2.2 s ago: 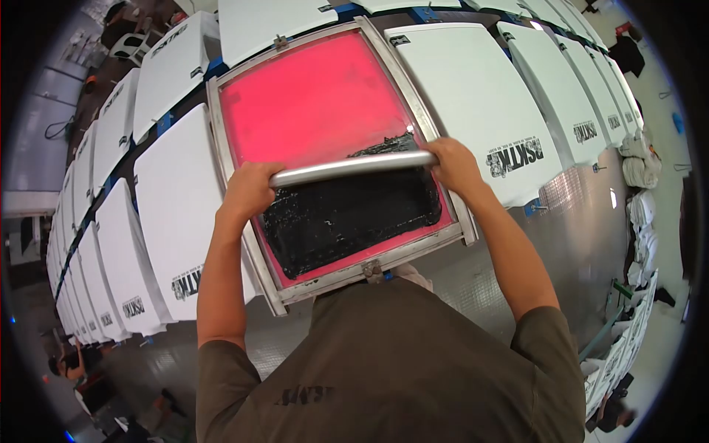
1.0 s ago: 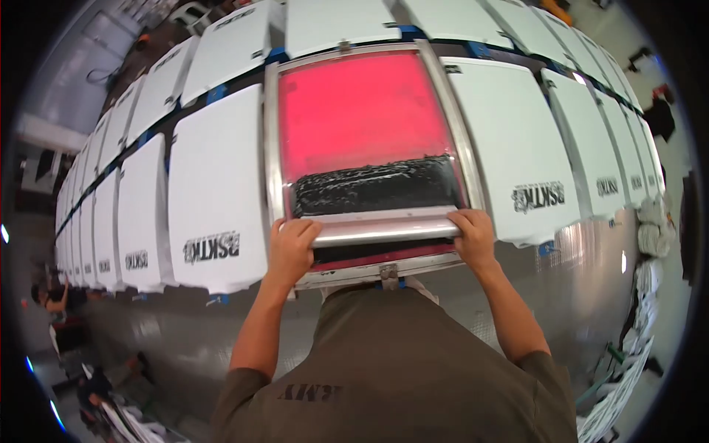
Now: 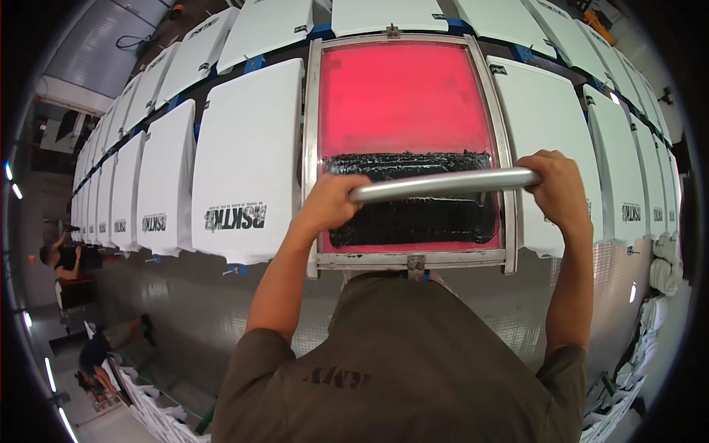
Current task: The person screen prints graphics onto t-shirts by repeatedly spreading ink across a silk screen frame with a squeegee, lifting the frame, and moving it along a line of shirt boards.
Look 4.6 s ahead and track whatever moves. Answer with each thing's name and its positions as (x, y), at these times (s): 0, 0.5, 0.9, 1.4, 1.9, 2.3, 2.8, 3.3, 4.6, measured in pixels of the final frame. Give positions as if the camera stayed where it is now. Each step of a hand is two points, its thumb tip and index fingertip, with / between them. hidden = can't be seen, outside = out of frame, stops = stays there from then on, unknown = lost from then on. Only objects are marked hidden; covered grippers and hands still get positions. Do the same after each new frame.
aluminium-handled squeegee: (443, 184) (417, 203) (415, 237) (409, 247) (416, 237) (415, 250) (413, 165) (415, 156) (397, 160)
left hand: (358, 204)/(368, 189) (334, 210)/(351, 195) (332, 240)/(346, 228) (333, 241)/(340, 236) (341, 235)/(348, 228) (336, 246)/(342, 240) (393, 177)/(392, 160) (408, 166)/(411, 148) (321, 169)/(302, 141)
right hand: (531, 180)/(519, 169) (501, 210)/(489, 193) (493, 238)/(485, 225) (482, 235)/(477, 232) (487, 227)/(483, 224) (491, 240)/(484, 232) (483, 173)/(495, 155) (412, 278)/(412, 282) (520, 219)/(510, 227)

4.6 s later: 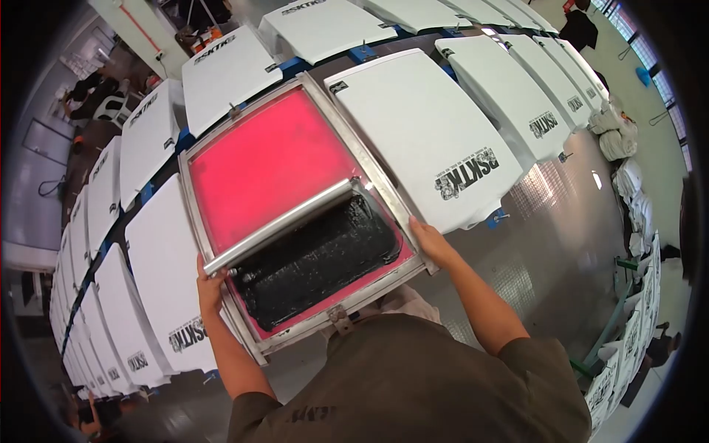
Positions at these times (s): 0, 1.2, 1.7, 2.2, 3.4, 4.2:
pink silk screen in a metal frame: (294, 208) (432, 128) (425, 126) (432, 126) (439, 125) (439, 125)
aluminium-handled squeegee: (282, 228) (436, 121) (443, 125) (441, 127) (463, 142) (495, 186)
left hand: (224, 270)/(201, 253) (399, 151)/(384, 152) (407, 152)/(389, 152) (403, 155)/(387, 153) (419, 170)/(422, 158) (455, 222)/(457, 212)
right hand: (411, 219)/(412, 227) (527, 139)/(522, 155) (522, 196)/(517, 200) (502, 218)/(503, 223) (499, 129)/(492, 125) (527, 164)/(520, 160)

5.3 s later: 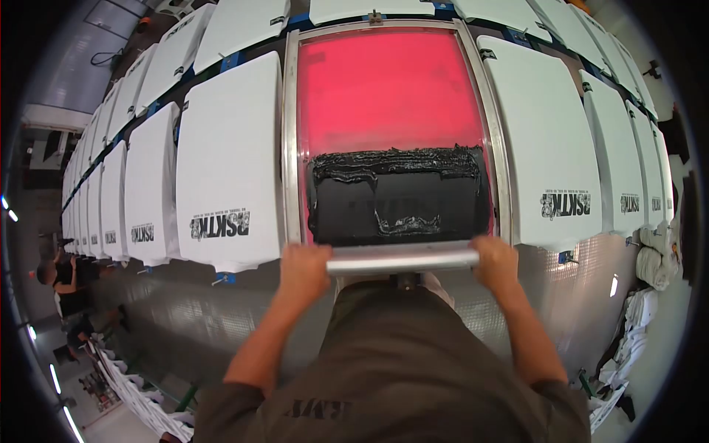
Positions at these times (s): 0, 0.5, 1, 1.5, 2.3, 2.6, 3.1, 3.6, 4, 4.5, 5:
pink silk screen in a metal frame: (392, 138) (392, 138) (402, 140) (399, 147) (395, 132) (394, 138) (552, 147) (548, 148) (549, 149) (558, 151) (557, 146)
aluminium-handled squeegee: (401, 261) (396, 167) (398, 157) (409, 260) (391, 163) (392, 158) (556, 157) (560, 148) (559, 153) (573, 164) (585, 228)
left hand: (319, 256)/(324, 254) (378, 178)/(376, 156) (384, 168)/(385, 148) (383, 265)/(395, 253) (305, 181)/(292, 165) (309, 181)/(291, 156) (514, 158)/(499, 139) (527, 154)/(515, 141) (530, 157)/(512, 145) (538, 165)/(536, 146) (547, 236)/(557, 226)
right hand: (480, 247)/(474, 239) (472, 170)/(486, 151) (402, 284)/(399, 282) (404, 285)/(402, 282) (516, 221)/(522, 221) (522, 215)/(508, 230) (618, 228)/(604, 235) (614, 205)/(603, 214) (615, 205)/(603, 212) (614, 196)/(618, 187) (607, 226)/(607, 219)

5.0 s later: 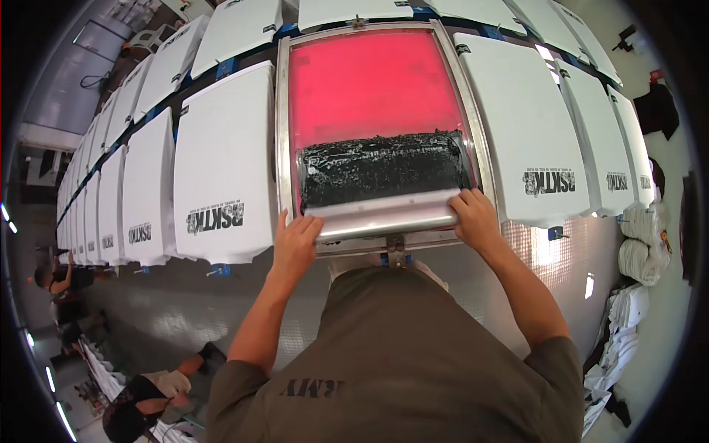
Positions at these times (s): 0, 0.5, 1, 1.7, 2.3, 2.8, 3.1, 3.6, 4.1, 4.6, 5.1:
pink silk screen in a metal frame: (379, 131) (379, 131) (379, 131) (379, 131) (385, 127) (386, 132) (389, 131) (386, 126) (449, 121) (533, 130) (535, 134)
aluminium-handled squeegee: (388, 219) (386, 218) (389, 206) (385, 139) (382, 126) (400, 240) (388, 153) (376, 148) (436, 137) (536, 129) (544, 132)
left hand: (309, 232)/(320, 220) (312, 224)/(315, 218) (316, 214)/(318, 209) (317, 156)/(316, 148) (370, 141)/(363, 126) (375, 239)/(383, 229) (369, 170)/(372, 150) (300, 167)/(286, 147) (361, 152)/(344, 114) (502, 132)/(484, 115) (513, 138)/(499, 128)
right hand: (461, 213)/(453, 204) (461, 205)/(456, 203) (463, 193)/(458, 191) (454, 148)/(454, 134) (393, 259)/(393, 264) (393, 260)/(393, 261) (396, 264)/(395, 266) (501, 192)/(507, 194) (552, 199)/(540, 207) (599, 191)/(587, 198) (599, 181)/(589, 190)

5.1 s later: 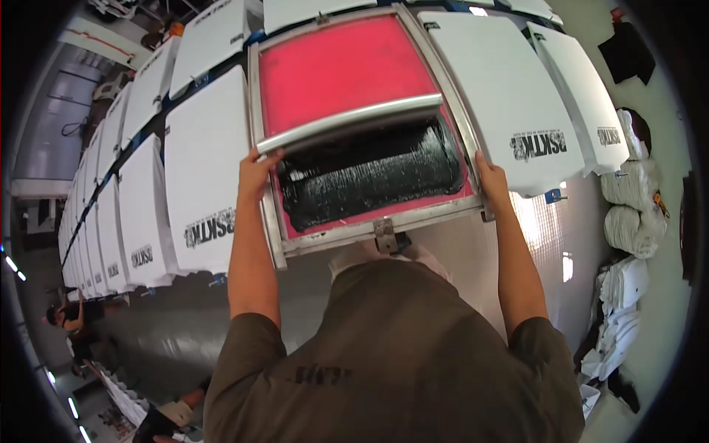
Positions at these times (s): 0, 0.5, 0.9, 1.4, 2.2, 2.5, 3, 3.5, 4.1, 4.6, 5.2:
aluminium-handled squeegee: (349, 121) (350, 125) (350, 126) (353, 131) (369, 211) (369, 211) (371, 208) (373, 213) (356, 127) (360, 143) (362, 144)
left hand: (282, 153)/(274, 146) (283, 156)/(271, 145) (283, 155)/(275, 148) (286, 160)/(278, 153) (292, 232)/(301, 216) (294, 235)/(300, 226) (297, 221)/(297, 216) (297, 221)/(298, 219) (357, 139)/(352, 121) (353, 150)/(354, 137) (354, 161)/(355, 139)
right hand: (477, 153)/(474, 167) (481, 150)/(475, 168) (480, 149)/(477, 168) (472, 155)/(477, 168) (452, 195)/(441, 185) (448, 194)/(441, 188) (448, 177)/(441, 174) (452, 186)/(442, 178) (424, 148)/(432, 134) (384, 245)/(385, 248) (388, 250)/(387, 252)

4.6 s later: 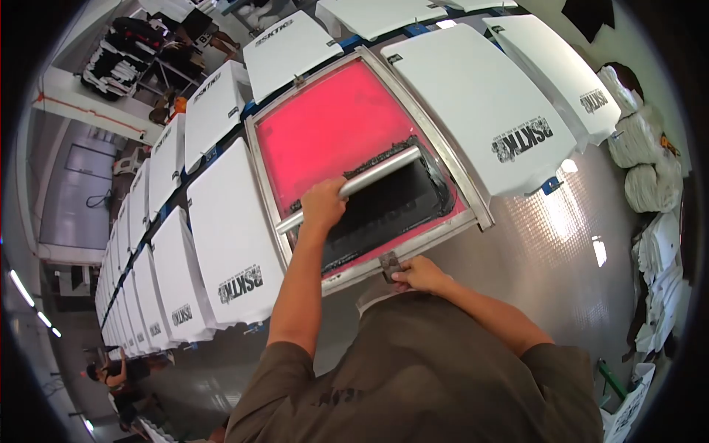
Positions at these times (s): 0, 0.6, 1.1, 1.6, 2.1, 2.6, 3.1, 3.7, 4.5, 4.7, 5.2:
pink silk screen in a metal frame: (352, 166) (352, 166) (350, 171) (378, 149) (486, 102) (489, 100) (491, 100) (492, 102) (499, 87) stops
aluminium-handled squeegee: (350, 189) (350, 190) (345, 183) (367, 166) (484, 96) (491, 96) (492, 100) (493, 107) (517, 114) (504, 88) (514, 105)
left hand: (345, 197)/(343, 186) (346, 206)/(344, 188) (286, 224)/(274, 211) (300, 205)/(282, 181) (445, 120)/(427, 114) (457, 117)/(444, 116) (459, 118)/(442, 113) (460, 125)/(437, 118) (472, 138)/(475, 124) (462, 109)/(462, 101) (467, 129)/(470, 120)
right hand: (393, 276)/(395, 278) (395, 280)/(397, 281) (464, 182)/(476, 182) (505, 163)/(500, 178) (581, 116)/(577, 134) (573, 108)/(569, 122) (575, 109)/(571, 123) (574, 112)/(570, 127) (551, 103)/(544, 95) (542, 79)/(531, 76) (549, 93)/(541, 87)

